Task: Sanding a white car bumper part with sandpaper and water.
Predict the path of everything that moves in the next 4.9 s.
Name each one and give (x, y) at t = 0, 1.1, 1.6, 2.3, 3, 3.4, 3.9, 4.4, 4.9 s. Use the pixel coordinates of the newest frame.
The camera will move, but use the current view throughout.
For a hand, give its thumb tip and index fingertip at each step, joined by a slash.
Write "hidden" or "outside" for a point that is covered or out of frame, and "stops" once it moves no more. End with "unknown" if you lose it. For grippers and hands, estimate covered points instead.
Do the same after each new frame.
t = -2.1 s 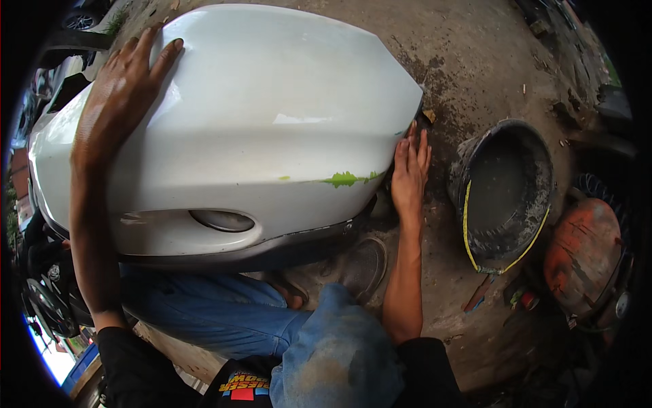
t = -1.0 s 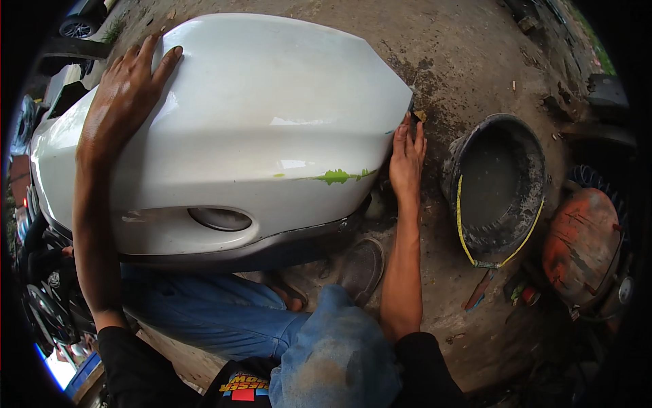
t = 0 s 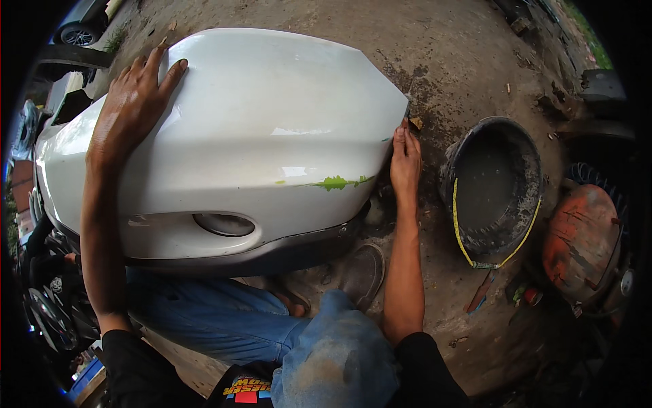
small folded sandpaper with blue pad: hidden (483, 192) (500, 192) (478, 215) (444, 163) (417, 183) (407, 159) (405, 161) (394, 163)
left hand: (150, 90)/(172, 60) (371, 192)/(373, 171) (381, 176)/(392, 147) (373, 185)/(385, 157) (385, 152)/(389, 131) (355, 143)/(353, 102) (190, 48)/(170, 39) (195, 54)/(172, 41) (193, 54)/(171, 38)
right hand: (400, 128)/(403, 123) (479, 186)/(473, 180) (489, 175)/(487, 166) (478, 206)/(483, 194) (433, 147)/(427, 132) (409, 168)/(409, 164) (399, 148)/(401, 143) (399, 150)/(402, 140) (389, 156)/(396, 134)

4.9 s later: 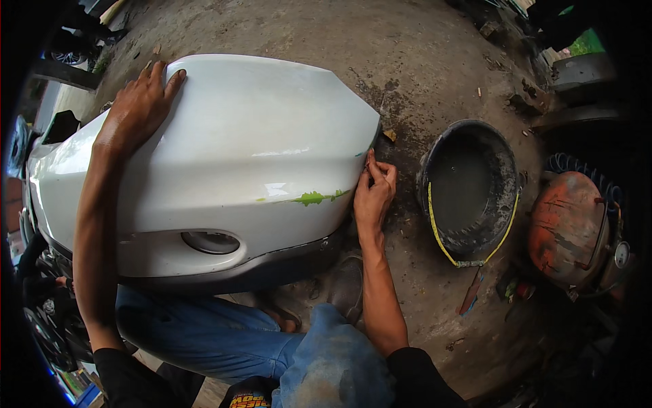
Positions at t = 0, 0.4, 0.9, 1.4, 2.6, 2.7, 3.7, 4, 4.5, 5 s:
small folded sandpaper with blue pad: (371, 175) (366, 172) (369, 169) (368, 169) (367, 166) (370, 163) (371, 164) (365, 162) (368, 156) (374, 159)

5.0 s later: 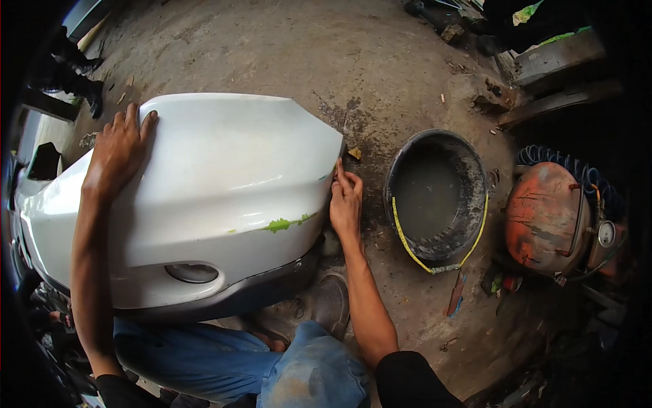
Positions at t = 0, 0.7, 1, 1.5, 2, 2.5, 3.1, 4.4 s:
small folded sandpaper with blue pad: (339, 176) (344, 176) (351, 166) (338, 178) (344, 167) (343, 173) (339, 177) (328, 182)
left hand: (146, 117)/(131, 107) (140, 117)/(123, 103) (144, 116)/(129, 101) (134, 126)/(127, 101) (138, 121)/(127, 101) (140, 114)/(126, 103) (143, 117)/(128, 104) (144, 117)/(126, 110)
right hand: (336, 184)/(339, 161) (334, 185)/(336, 161) (336, 181)/(339, 158) (328, 185)/(332, 162) (330, 179)/(334, 159) (330, 180)/(334, 161) (329, 184)/(333, 165) (322, 190)/(326, 170)

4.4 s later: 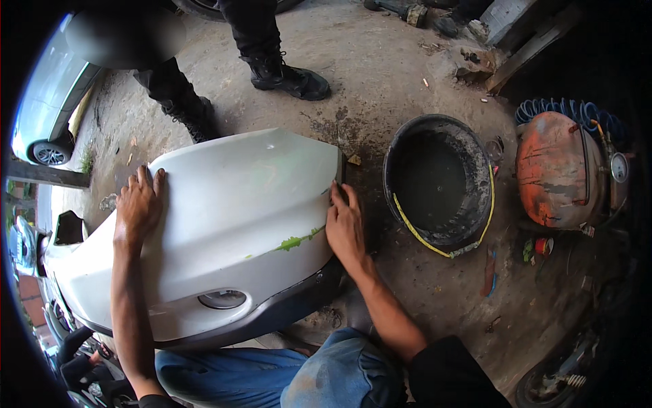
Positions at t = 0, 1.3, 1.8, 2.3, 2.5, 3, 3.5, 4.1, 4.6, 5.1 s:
small folded sandpaper with blue pad: (341, 194) (437, 201) (399, 207) (335, 200) (325, 197) (329, 192) (338, 190) (330, 197) (332, 192) (335, 190)
right hand: (337, 202)/(338, 182) (445, 194)/(440, 193) (377, 202)/(377, 198) (333, 205)/(333, 190) (332, 207)/(329, 191) (329, 208)/(329, 191) (332, 207)/(333, 191) (330, 213)/(331, 195) (331, 211)/(329, 193) (331, 211)/(331, 190)

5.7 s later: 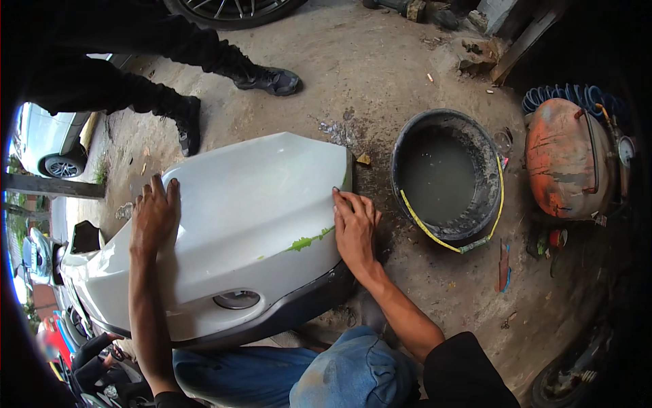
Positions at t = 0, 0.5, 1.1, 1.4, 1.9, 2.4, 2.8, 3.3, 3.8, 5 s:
small folded sandpaper with blue pad: (337, 195) (366, 224) (455, 196) (408, 196) (460, 187) (335, 229) (452, 193) (356, 216) (469, 188) (282, 255)
left hand: (171, 184)/(154, 181) (200, 189)/(195, 164) (296, 265)/(290, 224) (337, 244)/(332, 208) (295, 233)/(288, 196) (344, 245)/(348, 222) (289, 292)/(289, 254) (329, 266)/(337, 235) (270, 302)/(243, 261) (127, 242)/(117, 225)
right hand: (337, 211)/(335, 192) (361, 219)/(356, 207) (453, 196)/(457, 190) (392, 196)/(387, 192) (455, 187)/(457, 182) (327, 227)/(325, 217) (452, 190)/(454, 187) (349, 217)/(344, 211) (463, 190)/(468, 183) (294, 263)/(273, 252)

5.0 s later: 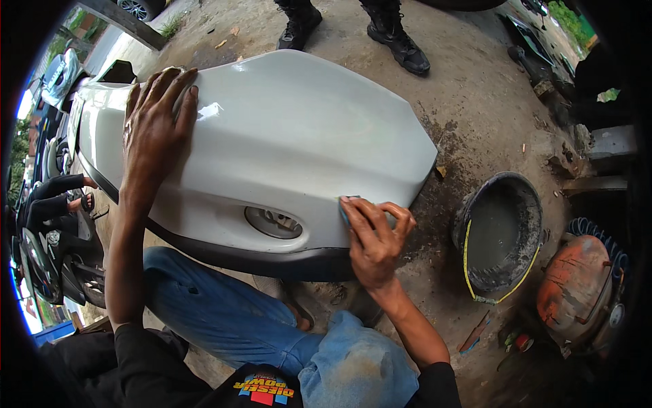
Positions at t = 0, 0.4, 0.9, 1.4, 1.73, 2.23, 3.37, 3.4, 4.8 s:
small folded sandpaper with blue pad: (347, 208) (342, 206) (349, 205) (345, 206) (348, 208) (473, 246) (406, 230) (418, 231) (481, 243)
left hand: (189, 92)/(187, 69) (193, 93)/(191, 70) (199, 92)/(197, 67) (224, 104)/(229, 78) (269, 132)/(284, 107) (333, 244)/(341, 189) (392, 215)/(403, 192) (394, 213)/(402, 195) (384, 243)/(397, 219)
right hand: (350, 222)/(344, 200) (347, 219)/(339, 199) (347, 222)/(339, 201) (349, 223)/(341, 202) (353, 225)/(346, 204) (473, 242)/(472, 230) (391, 223)/(386, 209) (406, 223)/(400, 210) (478, 244)/(482, 240)

